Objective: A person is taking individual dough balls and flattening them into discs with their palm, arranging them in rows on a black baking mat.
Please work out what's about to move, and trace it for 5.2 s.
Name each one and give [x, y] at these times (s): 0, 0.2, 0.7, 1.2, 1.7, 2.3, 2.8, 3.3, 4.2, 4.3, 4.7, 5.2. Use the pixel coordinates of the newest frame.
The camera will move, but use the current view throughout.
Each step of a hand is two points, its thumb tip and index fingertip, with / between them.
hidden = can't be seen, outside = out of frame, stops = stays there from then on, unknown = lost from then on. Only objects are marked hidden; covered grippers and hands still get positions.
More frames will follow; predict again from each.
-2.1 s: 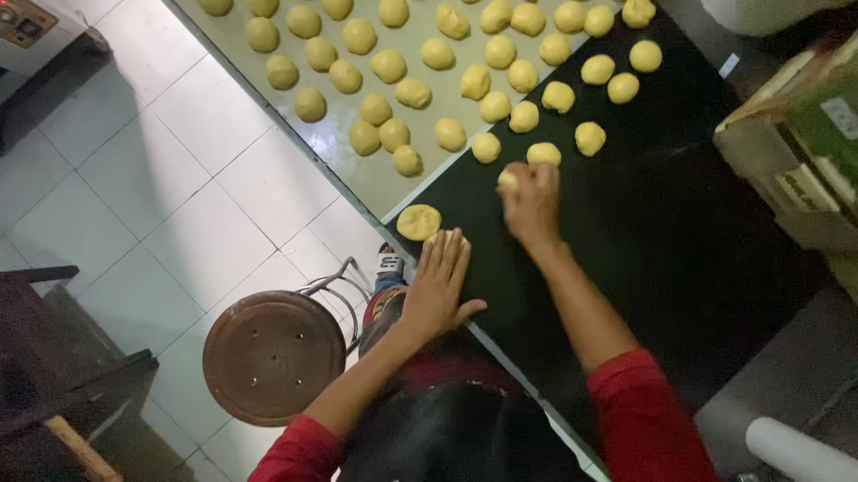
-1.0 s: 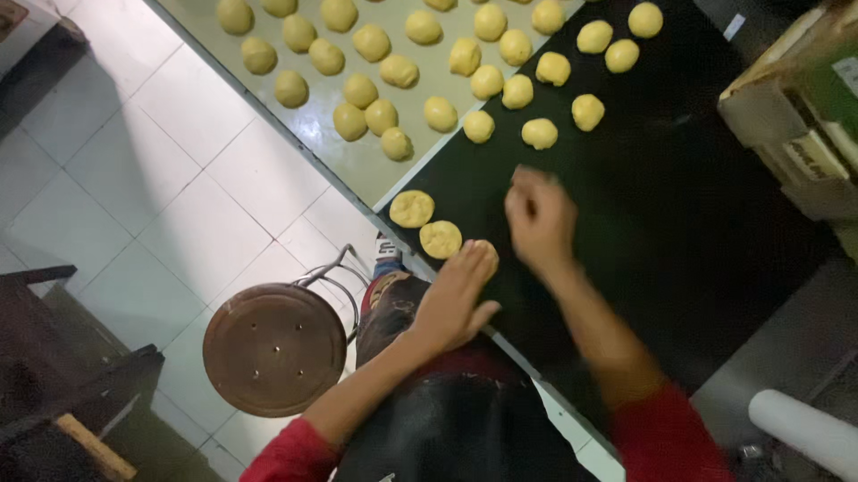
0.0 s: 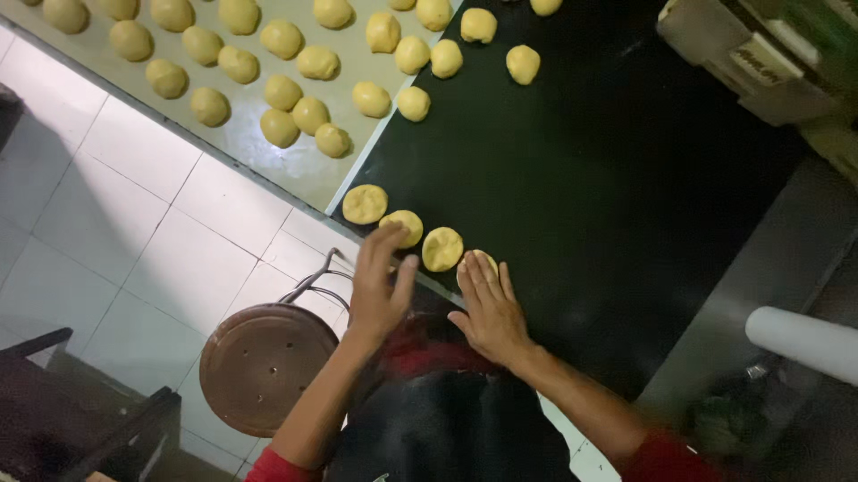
yellow dough ball: [523, 64] [523, 64] [523, 64] [523, 64] [524, 60] [534, 286] [520, 289] stops
yellow dough ball: [413, 103] [413, 103] [413, 103] [413, 103] [413, 103] [413, 103] [413, 103] [413, 103] [599, 269] [585, 317] [559, 324] [560, 318]
left hand: [414, 258]/[408, 232] [432, 271]/[429, 247] [447, 280]/[446, 256] [484, 300]/[482, 274] [498, 325]/[506, 286] [404, 243]/[399, 218] [477, 269]/[481, 242] [509, 310]/[510, 289] [397, 233]/[401, 217] [433, 233]/[441, 217] [506, 240]/[514, 225] [421, 223]/[428, 209]
right hand: [449, 310]/[459, 265] [455, 311]/[459, 266] [481, 295]/[485, 291] [504, 275]/[511, 266] [496, 76]/[518, 45] [555, 283]/[543, 270] [500, 315]/[522, 276] [507, 223]/[495, 195] [622, 271]/[619, 265] [613, 317]/[610, 307] [582, 336]/[596, 312] [562, 306]/[611, 276]

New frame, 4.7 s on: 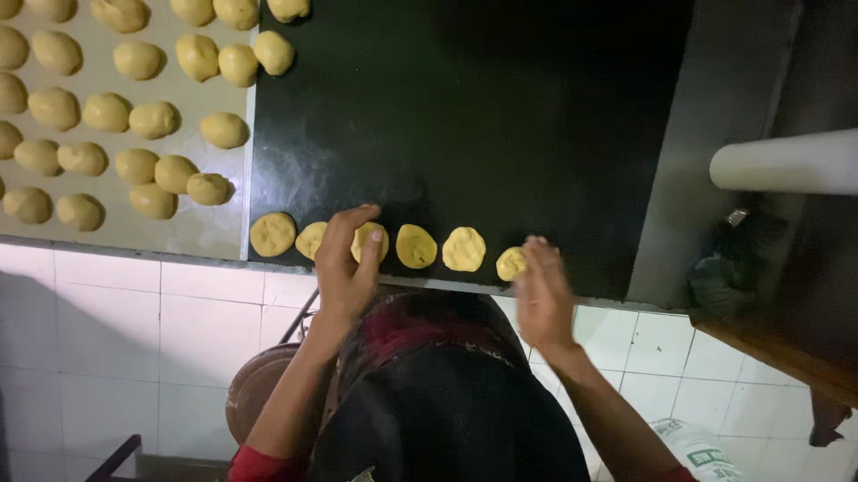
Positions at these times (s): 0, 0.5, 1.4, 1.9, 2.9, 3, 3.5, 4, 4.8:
yellow dough ball: [224, 130] [224, 130] [410, 197] [559, 266] stops
yellow dough ball: [273, 52] [273, 52] [273, 52] [273, 52] [448, 255] [499, 260] [605, 274] stops
yellow dough ball: [208, 189] [208, 189] [208, 189] [208, 189] [208, 189] [208, 189] [208, 189] [209, 181] [249, 228]
left hand: [375, 228]/[378, 210] [282, 252]/[283, 235] [130, 234]/[138, 216] [249, 168]/[253, 150] [443, 262]/[485, 221] [455, 285]/[488, 207] [380, 183]/[376, 142] [217, 169]/[172, 137] [196, 247]/[120, 210]
right hand: [520, 275]/[523, 246] [476, 260]/[507, 211] [386, 194]/[384, 172] [559, 269]/[575, 256] [445, 243]/[454, 211] [513, 252]/[514, 227] [568, 269]/[612, 249] [514, 219]/[544, 185] [196, 245]/[187, 195]

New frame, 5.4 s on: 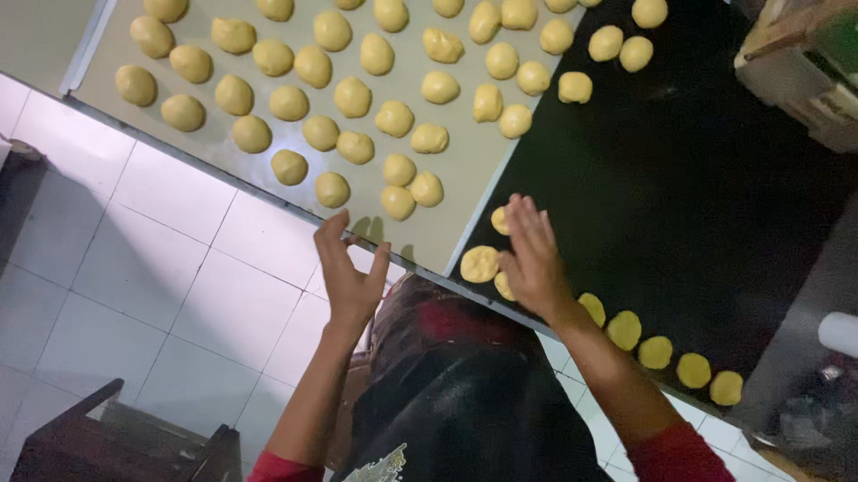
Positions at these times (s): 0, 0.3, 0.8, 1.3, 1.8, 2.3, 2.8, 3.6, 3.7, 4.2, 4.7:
yellow dough ball: [426, 189] [426, 189] [492, 224] [536, 244] [544, 245] stops
yellow dough ball: [397, 201] [397, 201] [397, 201] [399, 200] [519, 261] [586, 262] stops
yellow dough ball: [398, 170] [398, 170] [398, 170] [398, 170] [398, 170] [398, 170] [400, 163] [631, 279] [629, 279] [636, 280] [636, 280]
yellow dough ball: [429, 138] [429, 138] [429, 138] [429, 138] [429, 138] [429, 138] [429, 138] [448, 134] [442, 133] [640, 285] [672, 295]
left hand: [387, 245]/[344, 211] [409, 226]/[395, 197] [486, 234]/[498, 207] [439, 232]/[418, 210] [555, 281]/[545, 257] [574, 334]/[574, 275] [428, 170]/[429, 154] [484, 156]/[492, 128] [475, 139]/[471, 127] [672, 317]/[704, 269] [548, 139]/[561, 126]
right hand: [497, 249]/[506, 207] [471, 260]/[482, 213] [559, 248]/[546, 214] [537, 286]/[550, 239] [605, 268]/[580, 239] [596, 290]/[604, 257] [683, 256]/[712, 219] [623, 308]/[649, 269] [612, 314]/[645, 270] [656, 287]/[658, 266] [650, 325]/[688, 285]

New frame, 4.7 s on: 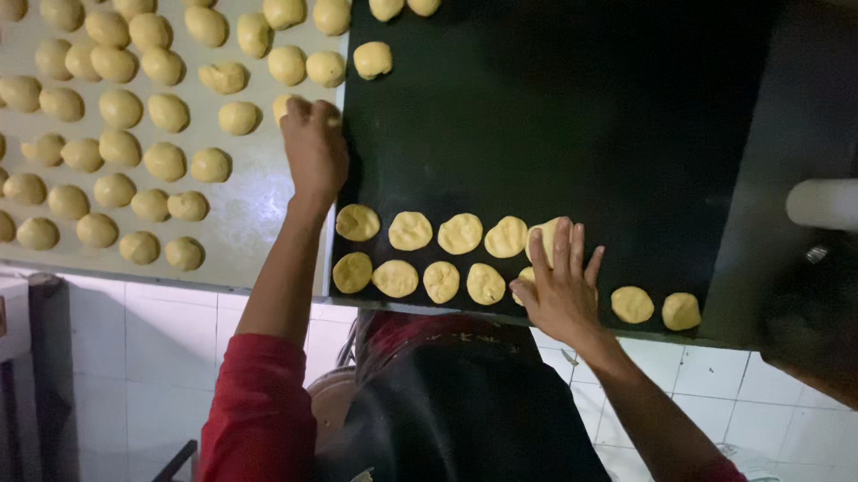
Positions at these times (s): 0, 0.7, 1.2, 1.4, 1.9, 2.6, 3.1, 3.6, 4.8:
yellow dough ball: [323, 115] [601, 248] [588, 253] stops
yellow dough ball: [373, 59] [377, 54] [479, 151] [578, 270] [637, 261] stops
yellow dough ball: [324, 68] [324, 68] [324, 68] [324, 68] [323, 65] [695, 258] [703, 260] [693, 261] [693, 261]
yellow dough ball: [286, 110] [286, 110] [286, 110] [286, 110] [286, 110] [286, 110] [292, 108] [399, 163] [361, 167]
yellow dough ball: [239, 118] [239, 118] [239, 118] [239, 118] [239, 118] [239, 118] [239, 118] [239, 118] [407, 179]
left hand: [337, 131]/[330, 117] [415, 85]/[410, 39] [479, 166]/[484, 149] [595, 298]/[597, 264] [355, 82]/[350, 52] [481, 193]/[474, 149] [327, 143]/[306, 105] [425, 163]/[403, 127] [402, 201]/[384, 156]
right hand: [515, 286]/[535, 231] [589, 262]/[622, 224] [633, 258]/[653, 229] [595, 265]/[602, 243] [604, 278]/[656, 240] [729, 266]/[731, 249] [655, 275]/[701, 237] [543, 213]/[536, 180] [388, 186]/[375, 164]

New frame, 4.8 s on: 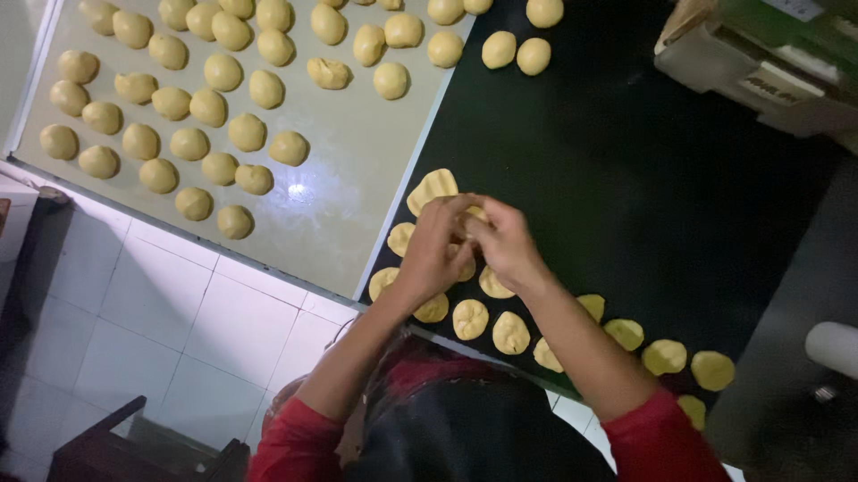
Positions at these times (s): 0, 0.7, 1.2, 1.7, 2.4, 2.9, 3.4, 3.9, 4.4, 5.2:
yellow dough ball: [390, 80] [390, 80] [511, 207] [515, 235] stops
yellow dough ball: [328, 72] [328, 72] [328, 72] [328, 77] [555, 244] [555, 256] stops
yellow dough ball: [369, 44] [369, 44] [369, 44] [369, 44] [369, 33] [514, 188] [607, 274] [615, 272] stops
yellow dough ball: [499, 50] [499, 50] [499, 50] [499, 50] [499, 50] [499, 50] [499, 50] [510, 65] [686, 296] [650, 300]
yellow dough ball: [534, 55] [534, 55] [534, 55] [534, 55] [534, 55] [534, 55] [534, 55] [534, 55] [534, 55] [632, 308]
left hand: [476, 242]/[477, 199] [394, 115]/[386, 89] [528, 218]/[542, 183] [343, 56]/[339, 73] [401, 49]/[389, 17] [523, 187]/[533, 154] [583, 274]/[597, 238] [535, 79]/[546, 55] [591, 143]/[606, 98] [662, 322]/[673, 309]
right hand: [465, 225]/[459, 200] [445, 268]/[456, 209] [522, 200]/[514, 182] [491, 280]/[506, 225] [560, 260]/[566, 224] [606, 257]/[602, 229] [585, 289]/[623, 253] [732, 261]/[754, 239] [707, 300]/[734, 274] [664, 308]/[674, 286]

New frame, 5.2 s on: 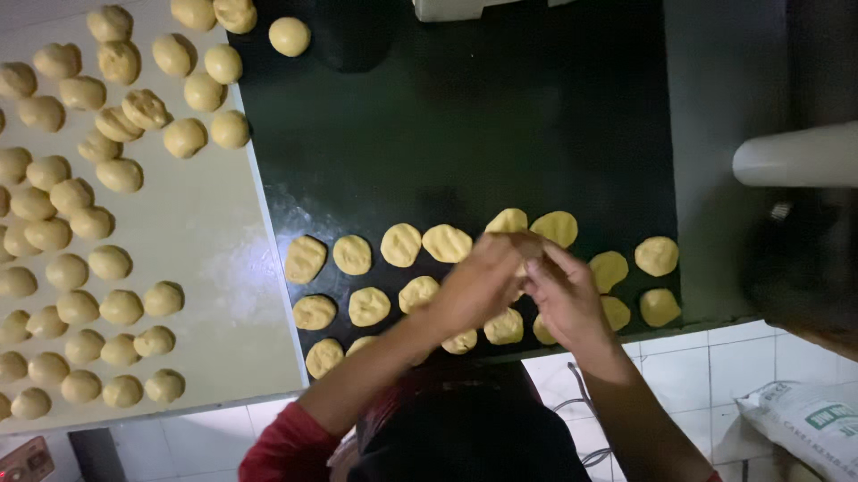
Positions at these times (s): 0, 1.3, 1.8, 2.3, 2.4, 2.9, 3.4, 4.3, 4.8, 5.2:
yellow dough ball: [524, 260] [599, 225] stops
yellow dough ball: [290, 36] [420, 133] [674, 206] [642, 206] stops
yellow dough ball: [229, 129] [229, 129] [229, 129] [229, 129] [229, 129] [246, 162] [298, 194] [286, 208] stops
yellow dough ball: [184, 137] [184, 137] [184, 137] [184, 137] [184, 137] [184, 137] [184, 137] [179, 139] [353, 203] [339, 205]
left hand: [529, 279]/[531, 262] [425, 148]/[420, 114] [433, 277]/[409, 226] [318, 252]/[291, 225] [280, 209]/[248, 184] [254, 169]/[231, 148] [244, 359]/[186, 352] [135, 167]/[129, 155] [207, 280]/[171, 246] [158, 223]/[124, 198]
right hand: [528, 261]/[532, 231] [529, 223]/[525, 196] [666, 218]/[682, 192] [678, 217]/[680, 191] [677, 202]/[718, 174] [428, 217]/[423, 185] [255, 216]/[228, 195] [282, 221]/[275, 195] [286, 211]/[269, 186] [286, 257]/[265, 198]

